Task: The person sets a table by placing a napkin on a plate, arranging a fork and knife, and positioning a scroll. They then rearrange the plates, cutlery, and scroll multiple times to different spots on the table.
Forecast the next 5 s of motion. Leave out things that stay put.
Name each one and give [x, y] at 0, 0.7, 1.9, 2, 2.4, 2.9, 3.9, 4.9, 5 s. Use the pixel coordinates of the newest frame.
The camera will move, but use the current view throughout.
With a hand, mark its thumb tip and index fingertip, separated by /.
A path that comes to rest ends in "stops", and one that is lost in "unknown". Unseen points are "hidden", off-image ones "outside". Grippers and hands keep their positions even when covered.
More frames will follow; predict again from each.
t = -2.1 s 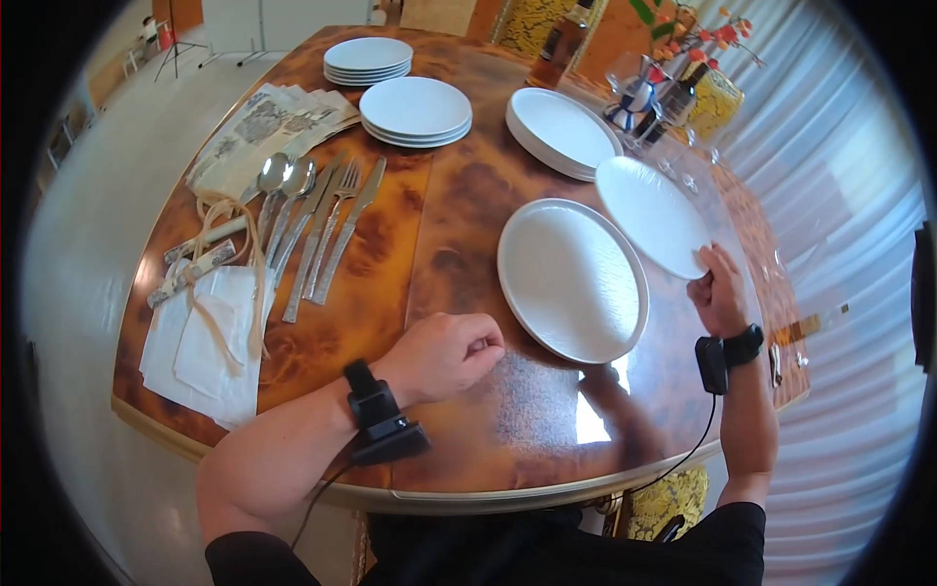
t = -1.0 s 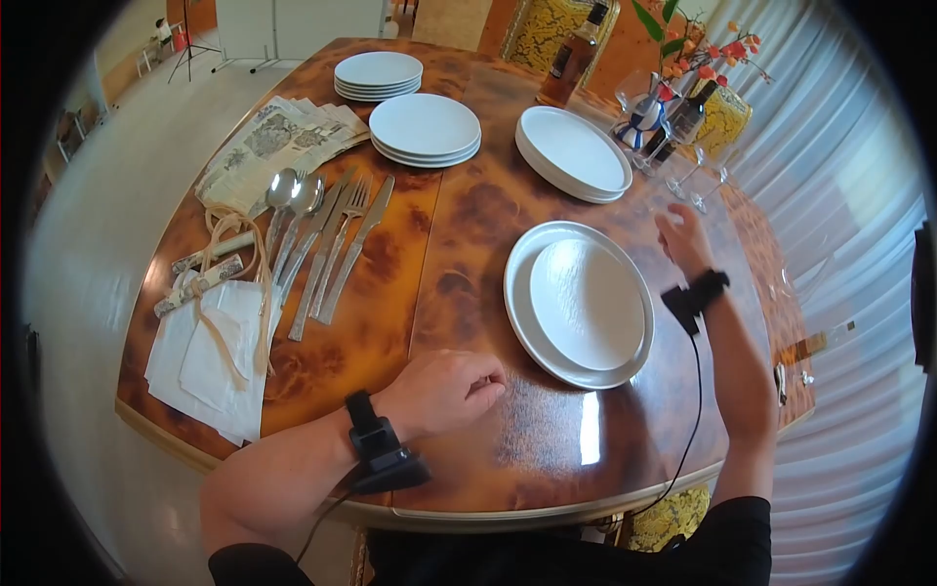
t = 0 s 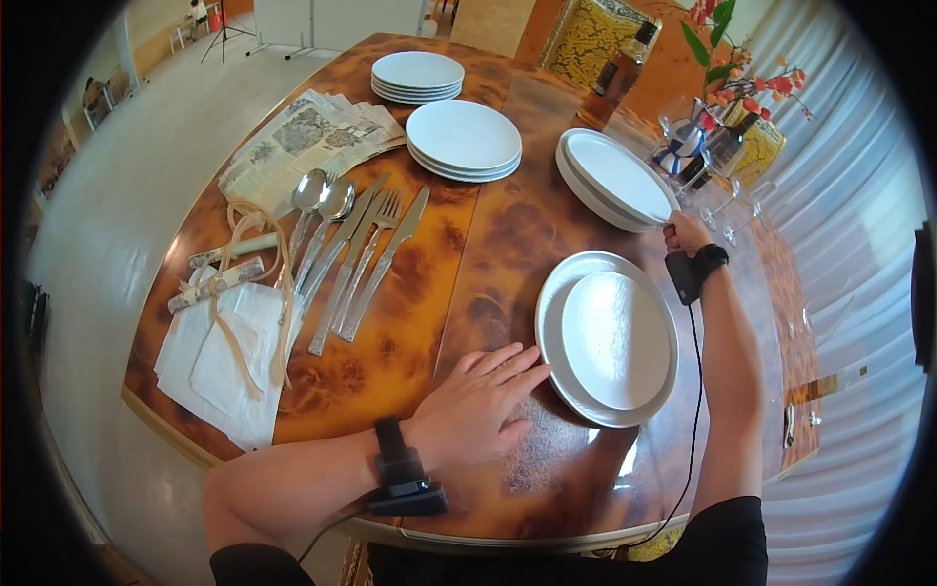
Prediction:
large white rimmed plate: [621, 176] [703, 287] [684, 283] stops
large white rimmed plate: [597, 192] [597, 192] [610, 176] [611, 178] [636, 178] [748, 400] [706, 427] stops
silver fork: [366, 256] [366, 256] [366, 256] [366, 256] [366, 256] [366, 256] [366, 256] [366, 256] [388, 237]
left hand: [525, 421]/[545, 364] [524, 424]/[542, 374] [523, 415]/[534, 387] [522, 417]/[533, 388] [523, 415]/[532, 391] [524, 418]/[534, 397] [518, 407]/[525, 391] [377, 295]/[361, 295] [369, 289]/[349, 284]
right hand: [670, 215]/[668, 226] [729, 333]/[728, 345] [660, 211]/[663, 209] [661, 210]/[664, 208] [695, 207]/[687, 214] [779, 439]/[780, 420] [651, 471]/[647, 466] [646, 465]/[635, 460] [640, 461]/[628, 456]

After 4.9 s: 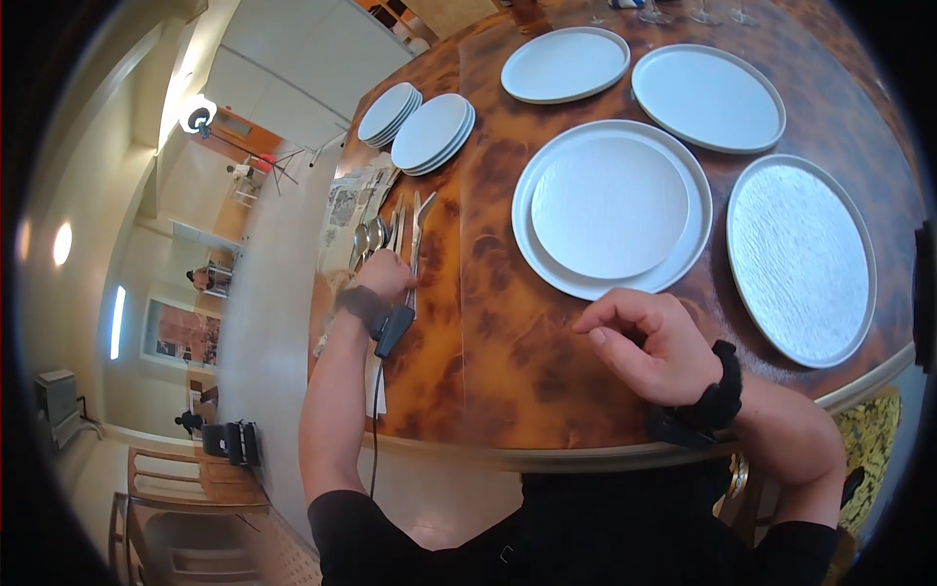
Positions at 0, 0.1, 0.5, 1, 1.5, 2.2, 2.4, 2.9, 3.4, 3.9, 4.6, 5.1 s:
silver fork: [414, 234] [417, 237] [418, 247] [420, 244] [494, 241] [471, 249] stops
silver table knife: [419, 230] [420, 246] [423, 241] [423, 250] [501, 251] stops
folded white napkin: [350, 366] [350, 366] [350, 366] [350, 366] [350, 366] [350, 366] [350, 366] [350, 366] [350, 366] [351, 360] [295, 363] [599, 198]
left hand: [412, 280]/[404, 285] [412, 279]/[401, 282] [412, 283]/[399, 288] [424, 266]/[421, 271] [504, 272]/[495, 277] [489, 280]/[467, 281] [483, 282]/[464, 279] [433, 275]/[427, 276] [403, 331]/[404, 343] [338, 361]/[335, 365] [282, 368]/[275, 361] [589, 186]/[564, 136]
right hand: [600, 338]/[586, 335] [600, 336]/[587, 333] [605, 332]/[593, 331] [603, 339]/[589, 335] [602, 335]/[591, 330] [597, 341]/[583, 334] [596, 336]/[582, 331] [596, 331]/[589, 327] [595, 310]/[598, 310] [604, 310]/[606, 309] [602, 319]/[596, 316] [605, 339]/[592, 332]

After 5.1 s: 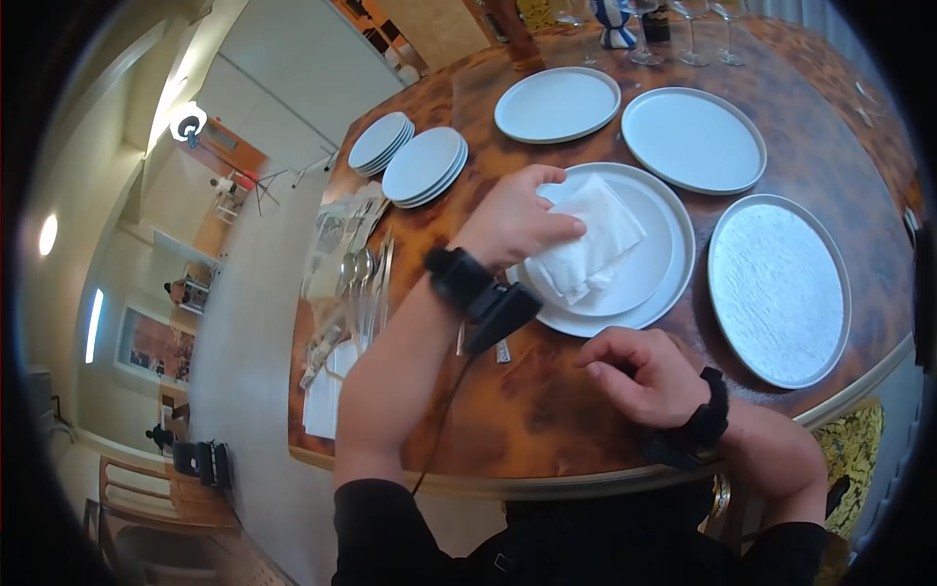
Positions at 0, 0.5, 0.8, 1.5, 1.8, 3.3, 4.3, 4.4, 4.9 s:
paper scroll tied with twine: [324, 352] [324, 352] [321, 347] [255, 318] [452, 371] [592, 395] stops
left hand: [583, 229]/[559, 180] [322, 287]/[309, 270] [312, 372]/[307, 356] [263, 355]/[260, 340] [395, 422]/[406, 396] [460, 345]/[452, 327] [494, 385]/[504, 350] [493, 385]/[502, 350] [472, 359]/[469, 338]
right hand: [598, 373]/[585, 366] [596, 376]/[584, 368] [577, 380]/[568, 377] [599, 357]/[587, 356] [651, 314]/[637, 309] [677, 292]/[676, 291] [660, 315]/[656, 309] [660, 316]/[653, 311] [652, 327]/[644, 321]

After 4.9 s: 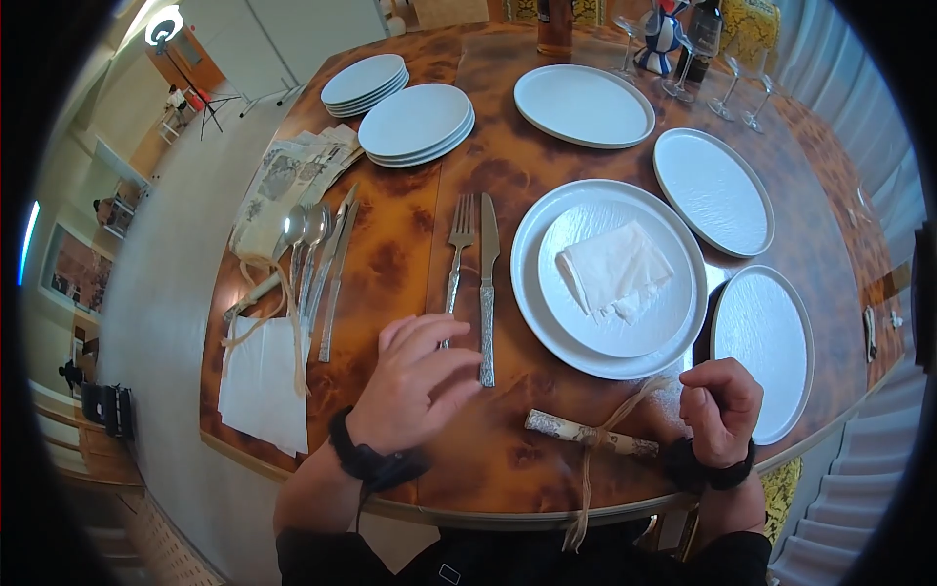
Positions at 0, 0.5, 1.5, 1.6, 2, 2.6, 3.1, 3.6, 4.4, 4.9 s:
left hand: [470, 386]/[472, 361] [463, 379]/[458, 373] [469, 384]/[466, 376] [468, 383]/[466, 377] [469, 382]/[466, 380] [471, 384]/[467, 380] [472, 390]/[468, 385] [467, 394]/[461, 392] [458, 392]/[451, 391] [458, 387]/[452, 384]
right hand: [695, 389]/[687, 382] [711, 379]/[703, 372] [708, 383]/[701, 374] [708, 383]/[701, 374] [708, 385]/[700, 376] [708, 383]/[699, 374] [708, 380]/[699, 373] [720, 361]/[711, 355] [641, 231]/[626, 136] [633, 260]/[618, 194]

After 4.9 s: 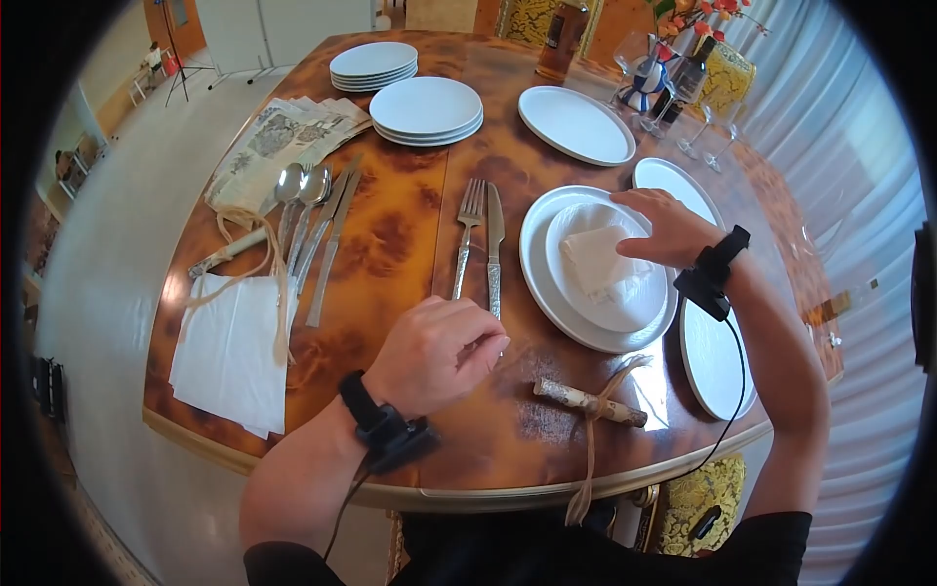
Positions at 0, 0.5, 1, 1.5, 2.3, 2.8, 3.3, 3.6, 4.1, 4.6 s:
small white plate: [606, 270] [606, 270] [606, 270] [606, 270] [606, 270] [606, 270] [610, 267] [603, 263] [584, 151] [423, 104]
folded white napkin: [605, 261] [605, 261] [604, 263] [428, 222] [230, 354] stops
left hand: [493, 342]/[489, 339] [494, 342]/[491, 340] [495, 344]/[488, 343] [504, 360]/[496, 354] [495, 349]/[485, 347] [477, 302]/[473, 304] [567, 245]/[540, 240] [567, 243]/[543, 237] [536, 128]/[530, 143] [381, 110]/[382, 115]
right hand: [630, 249]/[619, 197] [632, 256]/[622, 220] [626, 260]/[633, 241] [482, 202]/[492, 183] [571, 125]/[568, 99] [783, 300]/[782, 289] [786, 385]/[783, 380] [783, 386]/[781, 381] stops

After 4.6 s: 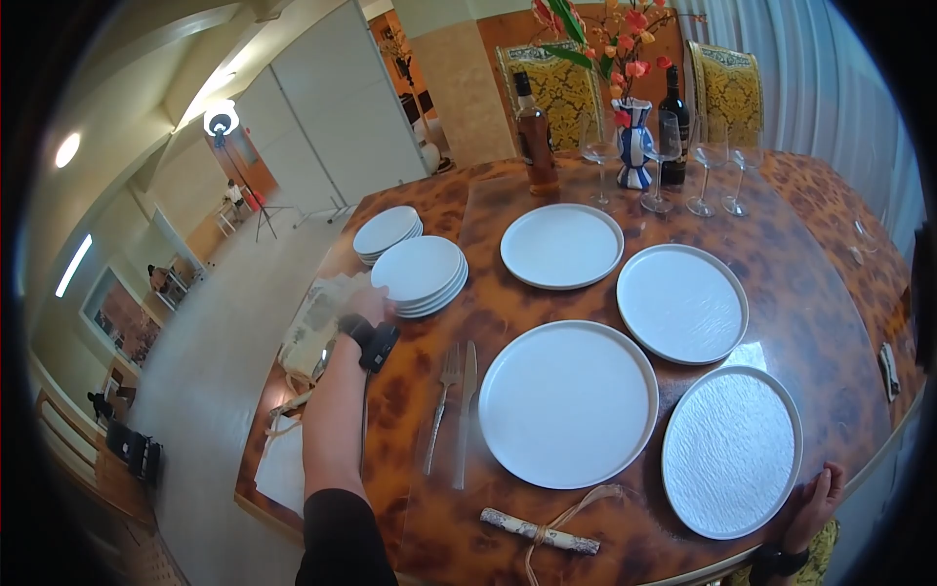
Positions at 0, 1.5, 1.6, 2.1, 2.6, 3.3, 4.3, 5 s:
large white rimmed plate: [682, 303] [682, 303] [682, 303] [682, 303] [682, 303] [682, 303] [672, 266] [520, 252]
large white rimmed plate: [732, 451] [745, 438] [742, 443] [741, 424] [530, 261] [515, 258] [486, 284] [486, 284]
left hand: [385, 287]/[388, 291] [427, 451]/[432, 451] [428, 454]/[433, 453] [420, 467]/[423, 466] [413, 472]/[414, 470] [422, 483]/[422, 478] stops
right hand: [827, 470]/[825, 465] [816, 438]/[821, 421] [810, 442]/[811, 427] [846, 451]/[843, 443] [627, 246]/[621, 263] [597, 252]/[601, 261] [755, 284]/[760, 296] [605, 249]/[601, 260]

